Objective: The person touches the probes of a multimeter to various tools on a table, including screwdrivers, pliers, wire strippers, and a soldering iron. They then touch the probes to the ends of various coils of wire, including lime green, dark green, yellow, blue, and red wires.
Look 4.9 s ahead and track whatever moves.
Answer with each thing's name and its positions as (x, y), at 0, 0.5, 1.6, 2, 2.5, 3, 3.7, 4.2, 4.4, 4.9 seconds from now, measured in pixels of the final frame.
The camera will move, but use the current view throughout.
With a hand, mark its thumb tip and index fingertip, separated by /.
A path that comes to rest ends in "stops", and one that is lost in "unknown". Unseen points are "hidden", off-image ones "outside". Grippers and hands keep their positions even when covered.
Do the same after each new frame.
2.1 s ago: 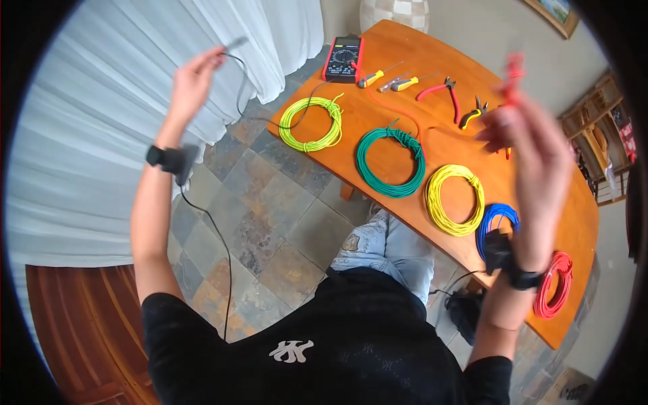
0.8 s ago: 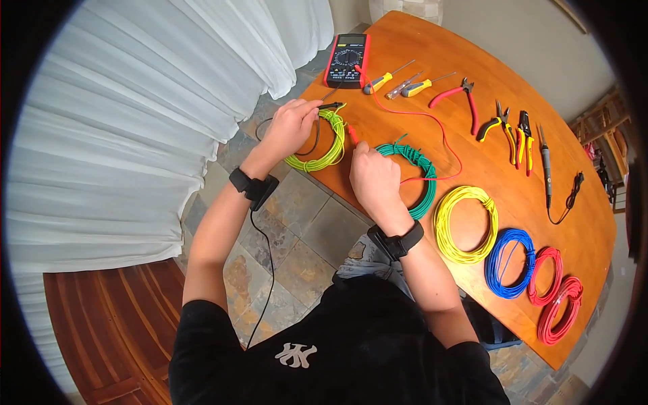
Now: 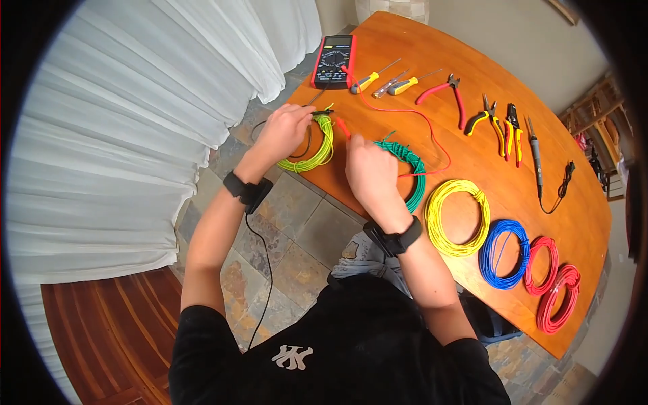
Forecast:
black test probe: (318, 112) (378, 140) (377, 130) (439, 216) (418, 210) (418, 210) (465, 213) (526, 240) (522, 241) hidden
red test probe: (343, 129) (439, 152) (445, 154) (513, 226) (496, 213) (492, 212) (572, 282) (520, 276) stops
left hand: (307, 114)/(312, 106) (364, 150)/(370, 137) (361, 141)/(367, 127) (414, 221)/(427, 209) (401, 220)/(410, 209) (399, 218)/(408, 207) (440, 223)/(453, 208) (516, 244)/(524, 235) (512, 243)/(520, 235) unknown
right hand: (355, 148)/(361, 148) (450, 176)/(453, 175) (453, 176)/(458, 173) (525, 234)/(531, 227) (506, 227)/(509, 222) (503, 226)/(506, 221) (554, 285)/(554, 273) (508, 287)/(519, 278) (503, 288)/(515, 279) unknown

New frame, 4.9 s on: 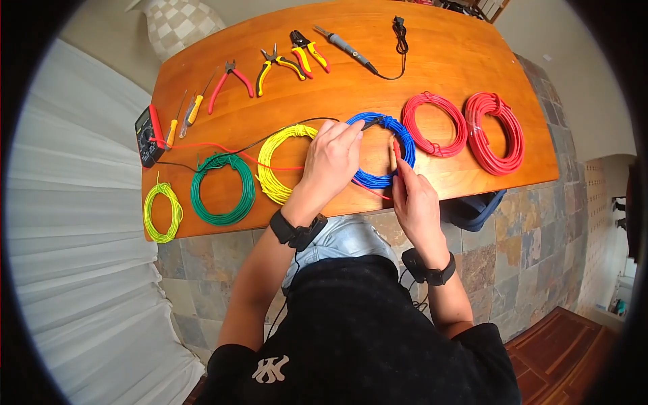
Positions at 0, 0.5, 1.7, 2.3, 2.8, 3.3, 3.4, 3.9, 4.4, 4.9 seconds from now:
red and black multimeter: (149, 136) (149, 136) (149, 136) (149, 139) (131, 115) outside outside (438, 37) (446, 44) (446, 44)
black test probe: hidden hidden (386, 84) (144, 261) (146, 282) (73, 237) (103, 180) (350, 65) (379, 26) (426, 89)
red test probe: (397, 155) (398, 153) (438, 160) (140, 91) (136, 83) outside outside (468, 32) (577, 91) (459, 169)

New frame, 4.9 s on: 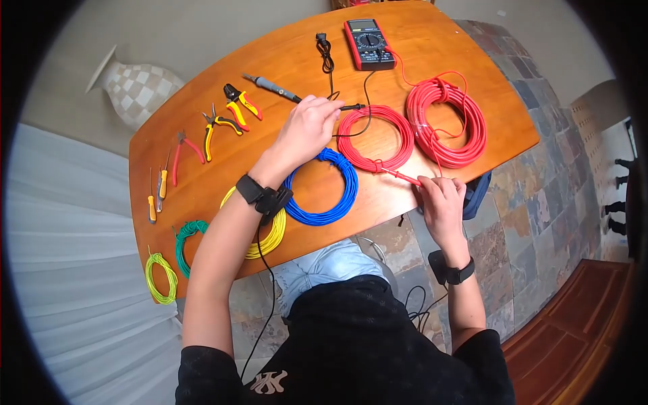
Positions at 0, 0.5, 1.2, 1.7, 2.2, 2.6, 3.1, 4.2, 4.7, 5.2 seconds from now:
black test probe: (347, 107) (347, 111) (347, 110) (349, 109) (348, 110) (347, 108) (411, 118) (427, 141) stops
red test probe: (406, 178) (407, 176) (407, 178) (407, 179) (408, 177) (406, 178) (491, 135) (469, 108) stops
left hand: (335, 112)/(340, 104) (335, 116)/(340, 108) (336, 115)/(340, 107) (337, 115)/(341, 106) (338, 115)/(341, 107) (338, 113)/(340, 106) (391, 127)/(401, 115) (407, 151)/(422, 137) (406, 149)/(421, 136) unknown

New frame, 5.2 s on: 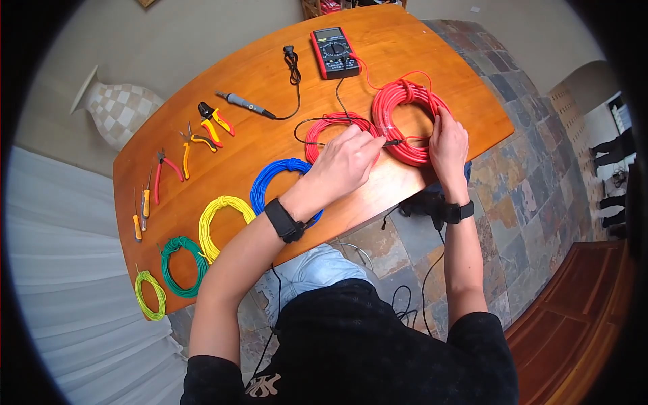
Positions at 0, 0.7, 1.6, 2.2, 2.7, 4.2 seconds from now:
red and black multimeter: (335, 53) (335, 53) (296, 14) (65, 209) (116, 242) (122, 238)
black test probe: (389, 141) (386, 138) (192, 221) (114, 370) (142, 389) (124, 287)
red test probe: (433, 105) (450, 90) (333, 1) (168, 124) (117, 207) (143, 275)
right hand: (438, 118)/(440, 110) (452, 110)/(451, 98) (300, 24)/(310, 19) (63, 200)/(72, 190) (122, 247)/(118, 206) (156, 273)/(156, 274)

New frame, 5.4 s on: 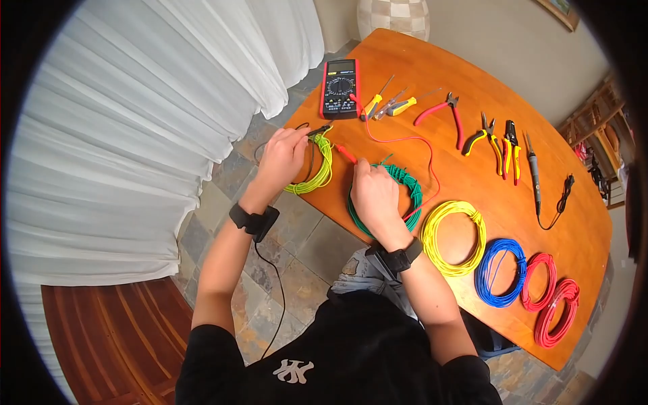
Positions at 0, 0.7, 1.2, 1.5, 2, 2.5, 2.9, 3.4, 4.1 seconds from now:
black test probe: (316, 132) (315, 130) (317, 132) (303, 126) (376, 165) (374, 161) (376, 160) (395, 182) (409, 251)
red test probe: (347, 154) (346, 154) (347, 154) (405, 129) (433, 186) (424, 183) (426, 183) (534, 213) (490, 240)
left hand: (304, 139)/(307, 129) (304, 139)/(308, 130) (305, 138)/(308, 127) (293, 141)/(298, 130) (362, 175)/(365, 164) (360, 171)/(363, 158) (362, 170)/(365, 158) (372, 196)/(382, 180) (388, 260)/(397, 249)
right hand: (364, 180)/(364, 174) (364, 180)/(364, 174) (364, 179)/(364, 174) (419, 159)/(421, 149) (445, 203)/(447, 196) (438, 201)/(439, 194) (439, 201)/(441, 193) (528, 238)/(532, 227) (499, 256)/(502, 248)

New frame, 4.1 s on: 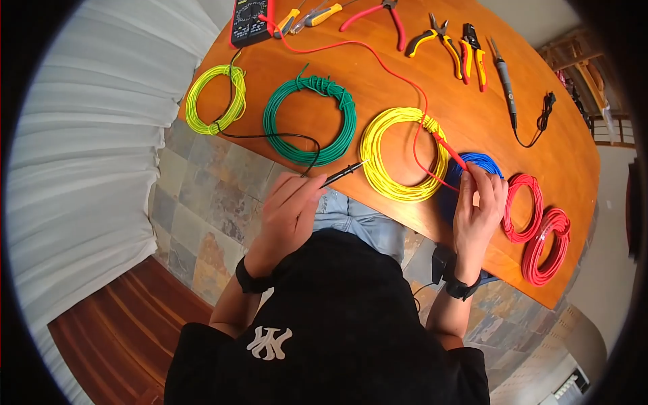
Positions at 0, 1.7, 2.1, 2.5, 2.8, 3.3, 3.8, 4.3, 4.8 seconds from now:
black test probe: (340, 174) (340, 151) (340, 149) (338, 144) (411, 172) (505, 186) (500, 177) stops
red test probe: (453, 154) hidden (450, 149) (504, 163) (541, 216) (502, 222) (494, 224) stops
left hand: (315, 189)/(323, 174) (318, 165)/(325, 150) (318, 164)/(325, 150) (316, 165)/(324, 147) (373, 181)/(390, 165) (492, 189)/(499, 179) (486, 178)/(493, 170) stops

